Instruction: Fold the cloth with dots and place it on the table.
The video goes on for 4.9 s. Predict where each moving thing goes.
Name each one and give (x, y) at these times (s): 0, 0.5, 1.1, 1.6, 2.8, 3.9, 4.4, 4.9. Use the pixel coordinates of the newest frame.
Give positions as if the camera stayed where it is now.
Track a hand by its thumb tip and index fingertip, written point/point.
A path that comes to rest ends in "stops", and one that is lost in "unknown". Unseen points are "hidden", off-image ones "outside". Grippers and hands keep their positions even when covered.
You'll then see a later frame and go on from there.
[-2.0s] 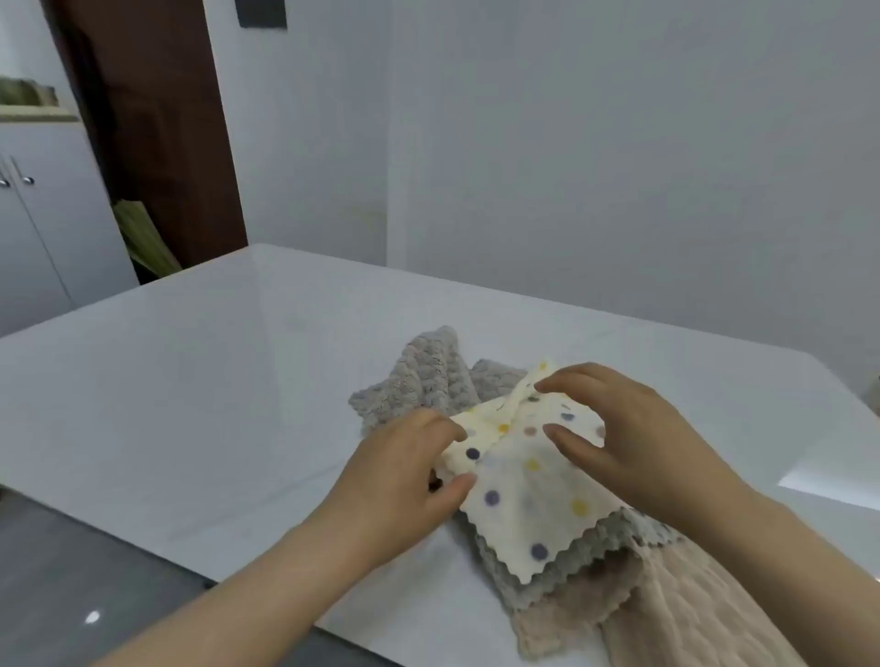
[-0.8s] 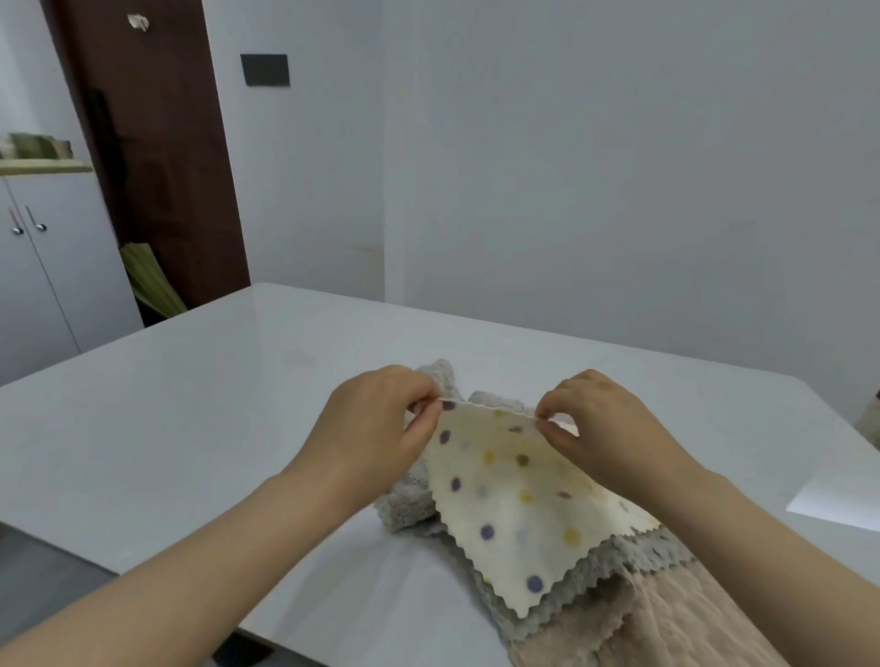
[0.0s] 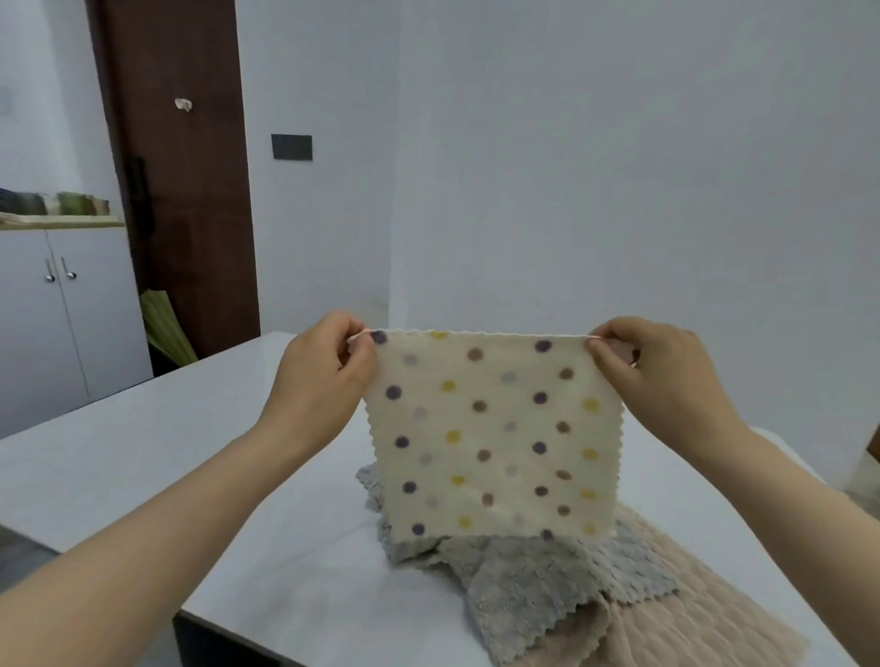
cream polka-dot cloth: (495, 437) (470, 481) (452, 496) (416, 490) (424, 520) (391, 466) (358, 491) (405, 522)
left hand: (362, 329)/(368, 351) (360, 344)/(360, 377) (387, 365)/(403, 373) (398, 363)/(416, 367) (424, 376)/(449, 384) (338, 343)/(357, 349) (382, 354)/(395, 367) (393, 444)/(395, 436)
right hand: (597, 335)/(587, 350) (575, 366)/(563, 364) (510, 393)/(497, 399) (487, 412)/(469, 393) (435, 383)/(447, 397) (471, 374)/(469, 362) (425, 408)/(416, 388) (426, 406)/(428, 411)

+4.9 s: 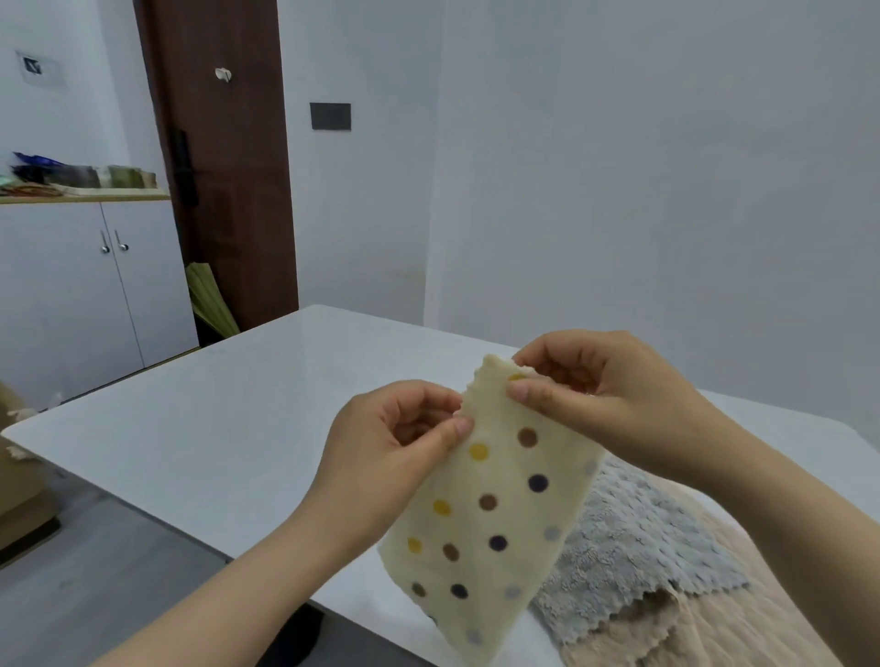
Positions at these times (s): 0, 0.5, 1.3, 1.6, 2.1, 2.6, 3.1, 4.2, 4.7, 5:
cream polka-dot cloth: (490, 503) (502, 491) (523, 464) (511, 454) (425, 470) (380, 485) (380, 565) (385, 566) (376, 582) (375, 560)
left hand: (468, 421)/(470, 413) (493, 445)/(478, 441) (430, 480)/(434, 510) (406, 469)/(417, 480) (342, 429)/(343, 417) (289, 488)/(299, 484) (327, 532)/(339, 498) (368, 569)/(385, 510) (382, 558)/(373, 541) (374, 546)/(381, 494)
right hand: (508, 383)/(508, 388) (517, 353)/(524, 374) (569, 332)/(570, 354) (585, 340)/(579, 356) (544, 414)/(539, 426) (455, 497)/(456, 511) (442, 550)/(453, 564) (445, 569)/(420, 556) (426, 617)/(402, 614) (417, 635)/(400, 580)

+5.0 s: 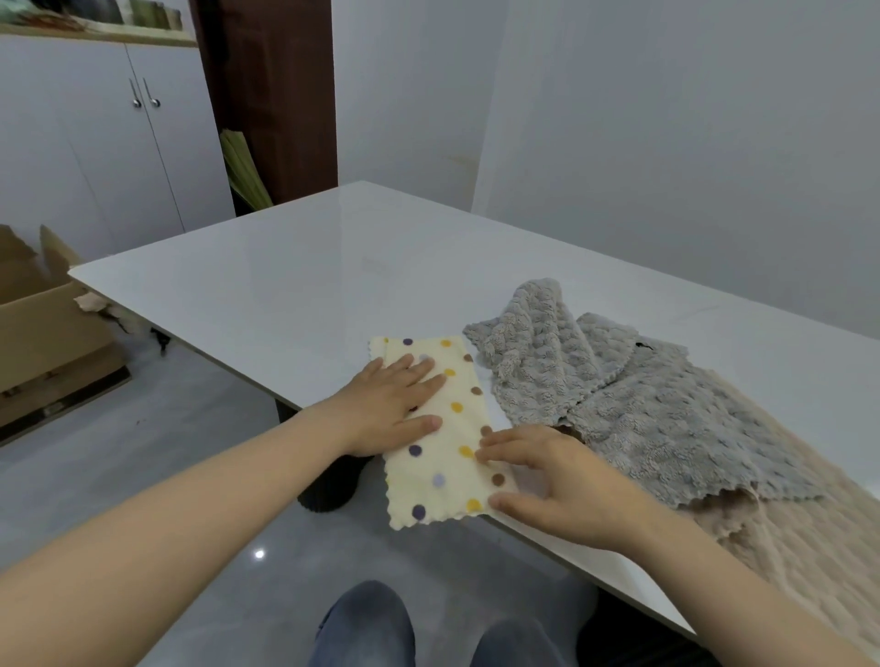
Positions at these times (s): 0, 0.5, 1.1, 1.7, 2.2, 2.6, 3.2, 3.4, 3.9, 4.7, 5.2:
cream polka-dot cloth: (440, 426) (434, 425) (441, 425) (432, 418) (440, 401) (433, 405) (431, 408) (432, 408) (434, 413) (400, 479) (349, 361)
left hand: (438, 414)/(443, 369) (419, 537)/(427, 465) (414, 481)/(426, 469) (409, 403)/(384, 440) (408, 388)/(385, 417) (391, 398)/(384, 422) (390, 403)/(378, 398) (399, 400)/(395, 375) (400, 407)/(411, 382) (385, 464)/(390, 466) (335, 345)/(354, 337)
right hand: (486, 494)/(468, 446) (484, 526)/(466, 460) (501, 498)/(482, 482) (486, 416)/(494, 429) (482, 383)/(489, 407) (475, 382)/(494, 409) (478, 389)/(494, 384) (478, 396)/(474, 385) (473, 411)/(470, 377) (441, 477)/(436, 452) (403, 361)/(383, 368)

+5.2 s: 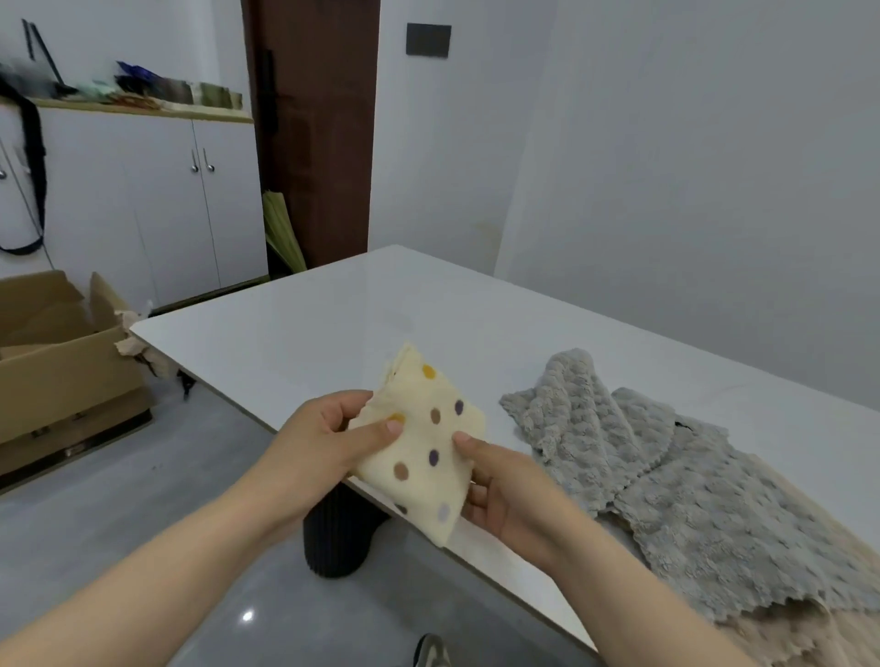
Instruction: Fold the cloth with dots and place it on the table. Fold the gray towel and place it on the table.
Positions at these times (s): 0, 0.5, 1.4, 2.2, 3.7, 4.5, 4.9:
cream polka-dot cloth: (418, 446) (384, 364) (372, 285) (367, 292) (384, 298) stops
left hand: (397, 424)/(414, 417) (351, 349)/(342, 336) (345, 276)/(349, 270) (327, 273)/(322, 270) (587, 540)/(594, 522) (592, 527)/(577, 480) (583, 509)/(583, 494)
right hand: (455, 439)/(433, 444) (426, 355)/(421, 368) (399, 282)/(400, 286) (402, 289)/(409, 287) (724, 555)/(722, 538) (718, 536)/(719, 525) (664, 505)/(647, 492)

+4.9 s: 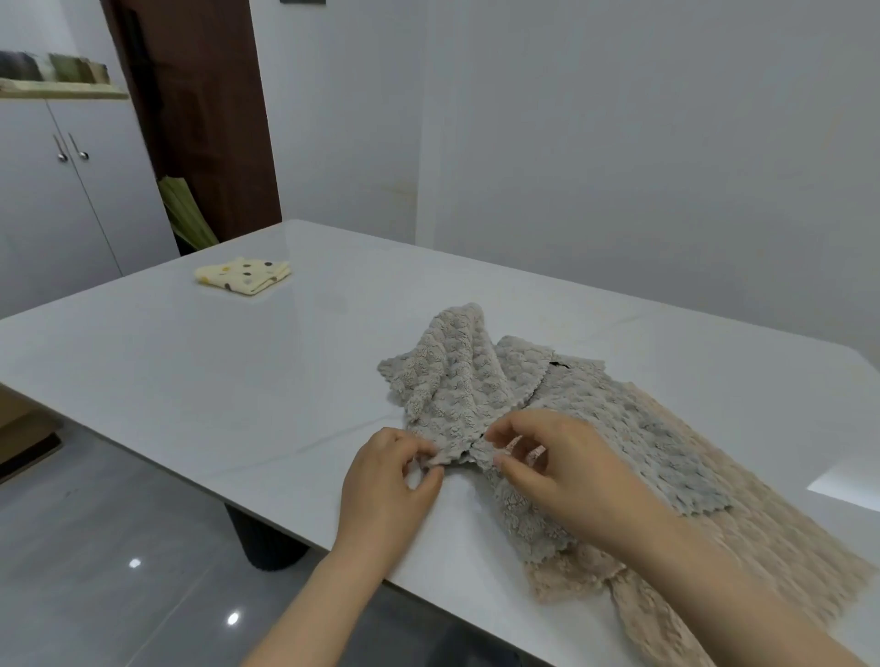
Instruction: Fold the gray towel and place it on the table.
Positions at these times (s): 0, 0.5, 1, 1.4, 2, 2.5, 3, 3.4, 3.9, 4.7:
gray textured towel: (458, 381) (453, 379) (441, 381) (416, 381) (445, 282) (474, 320) (470, 381) (462, 395) (454, 410) (443, 415)
left hand: (440, 466)/(441, 450) (434, 454)/(445, 455) (382, 430)/(398, 422) (302, 373)/(323, 368) (245, 187)/(269, 190) (232, 94)/(255, 117) (311, 219)/(320, 227) (367, 235)/(379, 242) (425, 267)/(435, 265) (406, 273)/(410, 269)
right hand: (495, 450)/(481, 439) (465, 433)/(452, 427) (496, 409)/(496, 408) (515, 387)/(523, 394) (615, 157)/(617, 190) (666, 106)/(664, 161) (618, 234)/(611, 243) (561, 247)/(541, 244) (505, 304)/(466, 271) (464, 277)/(479, 289)

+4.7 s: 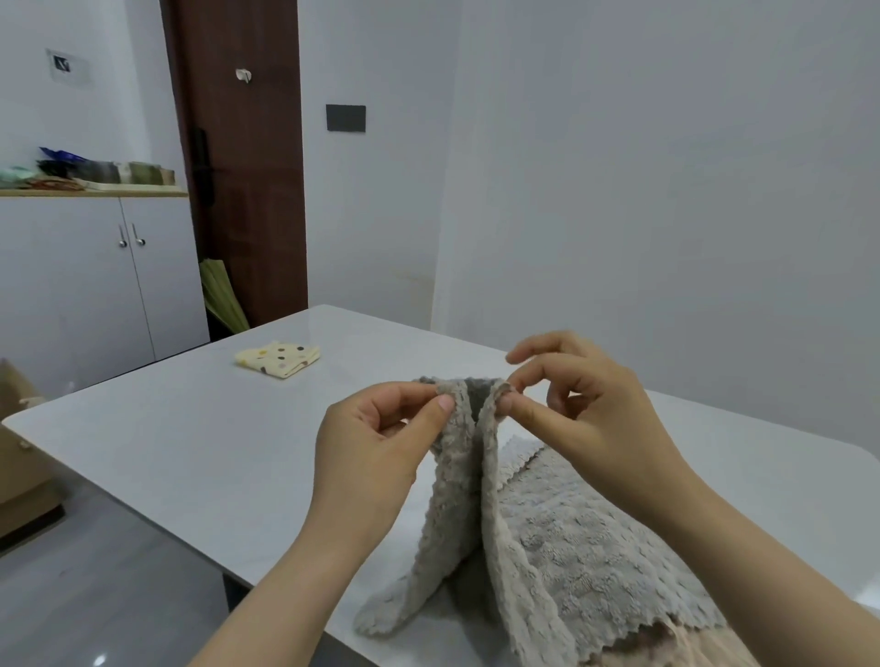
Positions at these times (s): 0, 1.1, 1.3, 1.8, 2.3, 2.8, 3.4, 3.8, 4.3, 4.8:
gray textured towel: (474, 516) (472, 533) (468, 532) (446, 508) (456, 495) (444, 502) (463, 501) (496, 503) (524, 494) (524, 460)
left hand: (449, 394)/(453, 391) (471, 377)/(493, 388) (465, 373)/(483, 391) (418, 339)/(434, 355) (405, 339)/(418, 356) (433, 334)/(448, 345) (484, 388)/(466, 386) (487, 409)/(464, 392) (487, 467)/(478, 481) (442, 491)/(415, 525)
right hand: (496, 399)/(509, 410) (484, 388)/(493, 403) (488, 391)/(497, 404) (537, 391)/(543, 403) (555, 378)/(551, 361) (546, 384)/(546, 374) (498, 359)/(508, 372) (515, 347)/(515, 360) (554, 342)/(556, 359) (586, 313)/(585, 330)

